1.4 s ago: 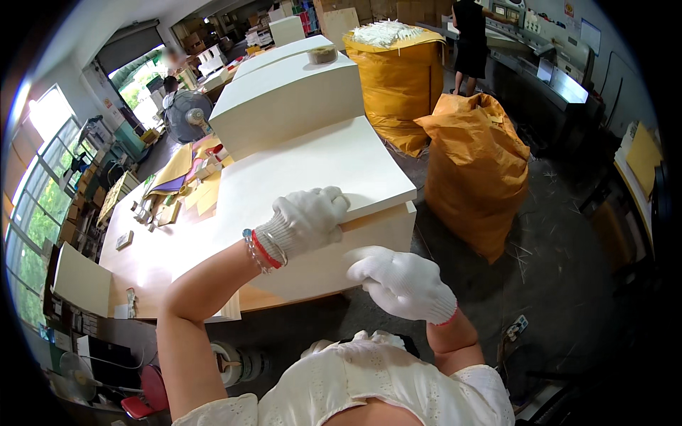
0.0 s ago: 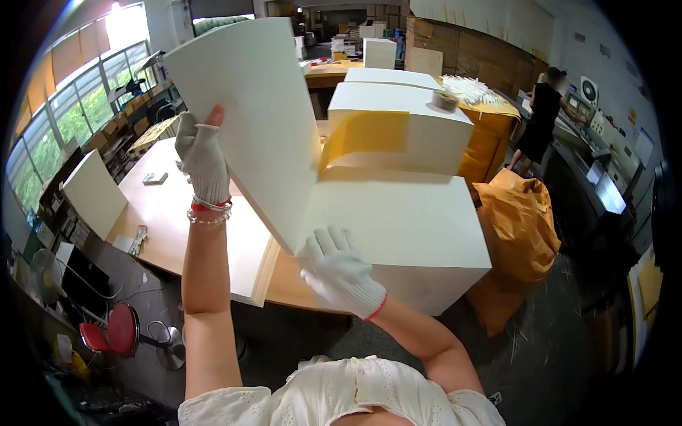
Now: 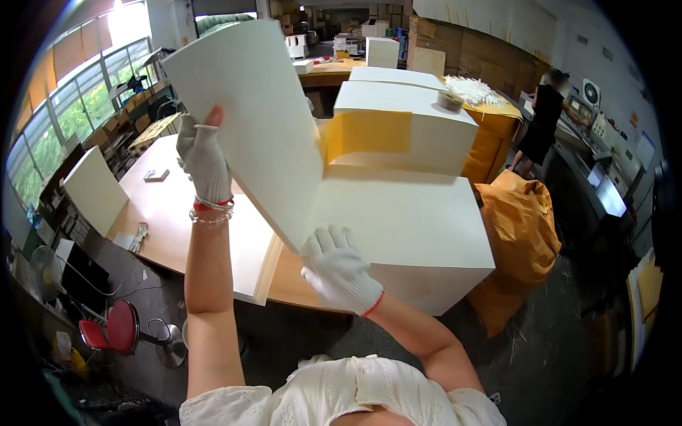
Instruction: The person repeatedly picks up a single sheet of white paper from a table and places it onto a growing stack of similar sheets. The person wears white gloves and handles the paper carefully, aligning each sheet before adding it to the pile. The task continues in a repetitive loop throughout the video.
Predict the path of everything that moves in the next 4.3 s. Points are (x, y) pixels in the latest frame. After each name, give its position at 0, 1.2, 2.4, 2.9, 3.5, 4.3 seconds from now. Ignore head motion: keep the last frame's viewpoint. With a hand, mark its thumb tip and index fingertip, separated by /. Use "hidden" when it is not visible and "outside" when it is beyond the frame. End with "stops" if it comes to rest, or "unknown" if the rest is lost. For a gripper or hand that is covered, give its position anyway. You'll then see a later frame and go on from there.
batch of white paper sheets: (254, 128) (212, 232) (217, 242) (218, 244) (234, 240) (234, 240)
batch of white paper sheets: (396, 218) (396, 218) (396, 218) (396, 218) (396, 218) (413, 215)
left hand: (213, 107)/(214, 113) (221, 214)/(211, 200) (193, 286)/(192, 274) (195, 279)/(192, 272) (189, 281)/(187, 275) (425, 264)/(437, 248)
right hand: (312, 272)/(315, 244) (245, 266)/(251, 262) (254, 302)/(252, 275) (256, 299)/(252, 277) (250, 304)/(252, 284) (385, 328)/(392, 313)

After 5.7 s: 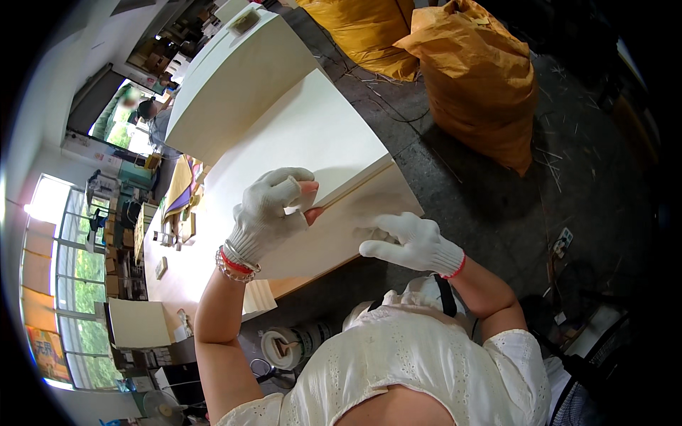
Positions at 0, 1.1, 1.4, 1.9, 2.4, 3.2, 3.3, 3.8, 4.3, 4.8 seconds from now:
batch of white paper sheets: (290, 154) (127, 213) (140, 225) (122, 262) (198, 269) (208, 282) (206, 286) (203, 289) (201, 291) (198, 275)
left hand: (314, 213)/(311, 190) (109, 237)/(100, 238) (116, 262)/(108, 255) (115, 274)/(115, 275) (206, 256)/(194, 241) (210, 295)/(210, 289) (225, 322)/(220, 310) (230, 324)/(223, 319) stops
right hand: (365, 250)/(364, 228) (229, 288)/(206, 266) (247, 284)/(225, 264) (218, 301)/(196, 261) (238, 282)/(240, 266) (247, 298)/(247, 267) (265, 316)/(254, 289) (264, 311)/(250, 296) (264, 310)/(249, 297) (264, 308)/(258, 300)

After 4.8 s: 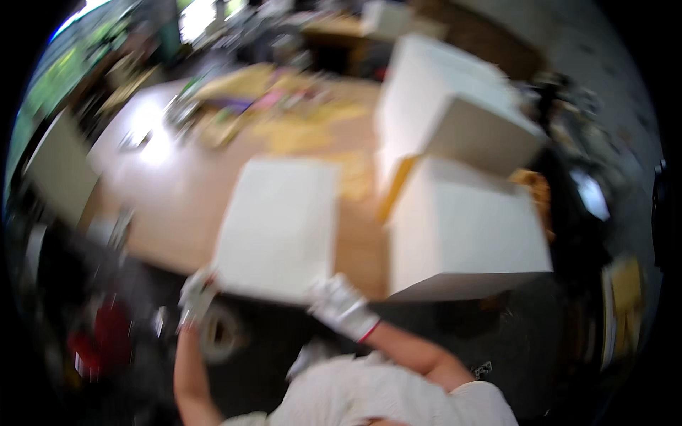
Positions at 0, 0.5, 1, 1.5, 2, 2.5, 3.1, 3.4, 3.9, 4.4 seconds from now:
batch of white paper sheets: (488, 224) (488, 224) (502, 220) (496, 214) (496, 212) (498, 212) (499, 213) (498, 214) (508, 216) (497, 211)
left hand: (217, 283)/(214, 275) (388, 250)/(405, 227) (512, 267)/(520, 256) (509, 263)/(515, 249) (509, 265)/(515, 249) (510, 266)/(516, 250) (510, 266)/(518, 251) (510, 265)/(518, 250) (514, 266)/(534, 249) (506, 254)/(517, 243)
right hand: (316, 303)/(317, 290) (429, 325)/(425, 306) (481, 306)/(489, 289) (523, 292)/(515, 273) (519, 290)/(510, 278) (517, 290)/(508, 276) (524, 288)/(513, 283) (519, 290)/(510, 274) (529, 280)/(511, 273) (521, 288)/(511, 281)

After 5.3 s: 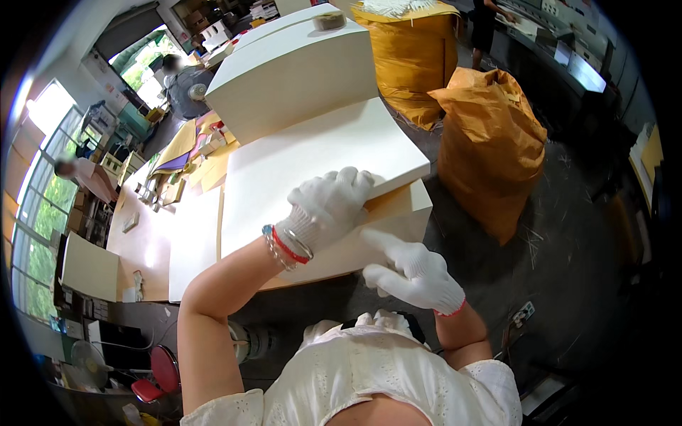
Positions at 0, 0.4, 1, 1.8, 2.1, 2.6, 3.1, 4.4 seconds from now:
batch of white paper sheets: (314, 165) (268, 112) (148, 171) (125, 186) (166, 218) (187, 255) (185, 256) (190, 238)
left hand: (352, 206)/(360, 178) (249, 120)/(236, 119) (108, 192)/(103, 185) (119, 221)/(105, 229) (173, 212)/(152, 197) (184, 297)/(176, 285) (181, 299)/(177, 290) (355, 222)/(365, 204)
right hand: (373, 272)/(368, 234) (342, 260)/(334, 217) (244, 270)/(232, 251) (183, 260)/(194, 222) (220, 257)/(220, 245) (225, 298)/(218, 273) (229, 296)/(218, 278) (340, 282)/(342, 270)

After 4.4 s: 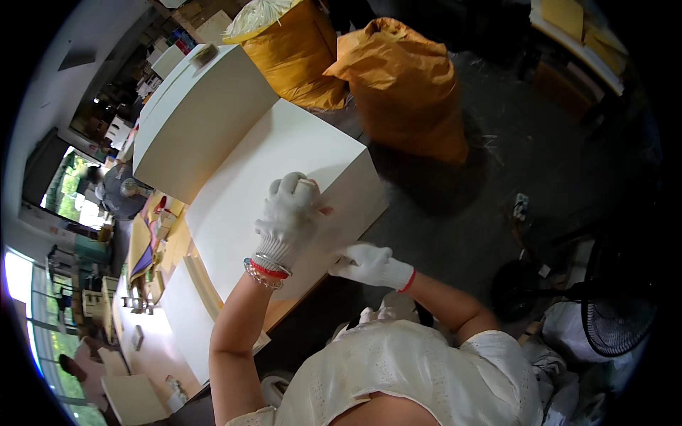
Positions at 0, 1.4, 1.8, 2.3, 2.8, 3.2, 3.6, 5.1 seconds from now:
batch of white paper sheets: (275, 181) (188, 171) (126, 260) (115, 281) (193, 332) (190, 338) (190, 336) (187, 287)
left hand: (311, 209)/(310, 187) (201, 189)/(184, 179) (110, 317)/(99, 308) (137, 321)/(118, 327) (206, 371)/(198, 366) (217, 379)/(207, 372) (217, 380)/(207, 375) (283, 230)/(279, 216)
right hand: (333, 270)/(329, 259) (286, 236)/(268, 196) (255, 308)/(232, 295) (220, 322)/(214, 296) (223, 325)/(222, 308) (250, 347)/(229, 335) (249, 349)/(229, 339) (329, 243)/(319, 227)

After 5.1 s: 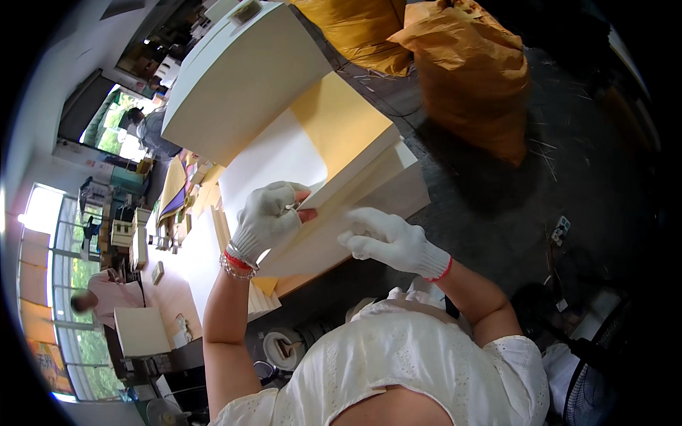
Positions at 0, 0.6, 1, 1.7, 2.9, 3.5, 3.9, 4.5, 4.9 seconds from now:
batch of white paper sheets: (298, 160) (298, 160) (297, 161) (185, 158) (118, 211) (215, 269) (213, 276) stops
left hand: (308, 216)/(306, 200) (307, 219)/(307, 196) (305, 219)/(305, 197) (176, 206)/(170, 204) (106, 240)/(91, 240) (199, 312)/(192, 305) (219, 327)/(208, 317) (218, 329)/(212, 322) (215, 331)/(207, 324)
right hand: (352, 243)/(347, 220) (332, 242)/(326, 210) (340, 242)/(335, 216) (286, 250)/(274, 212) (170, 272)/(154, 240) (233, 289)/(234, 266) (250, 313)/(234, 299) (251, 312)/(234, 303) (253, 313)/(237, 304)

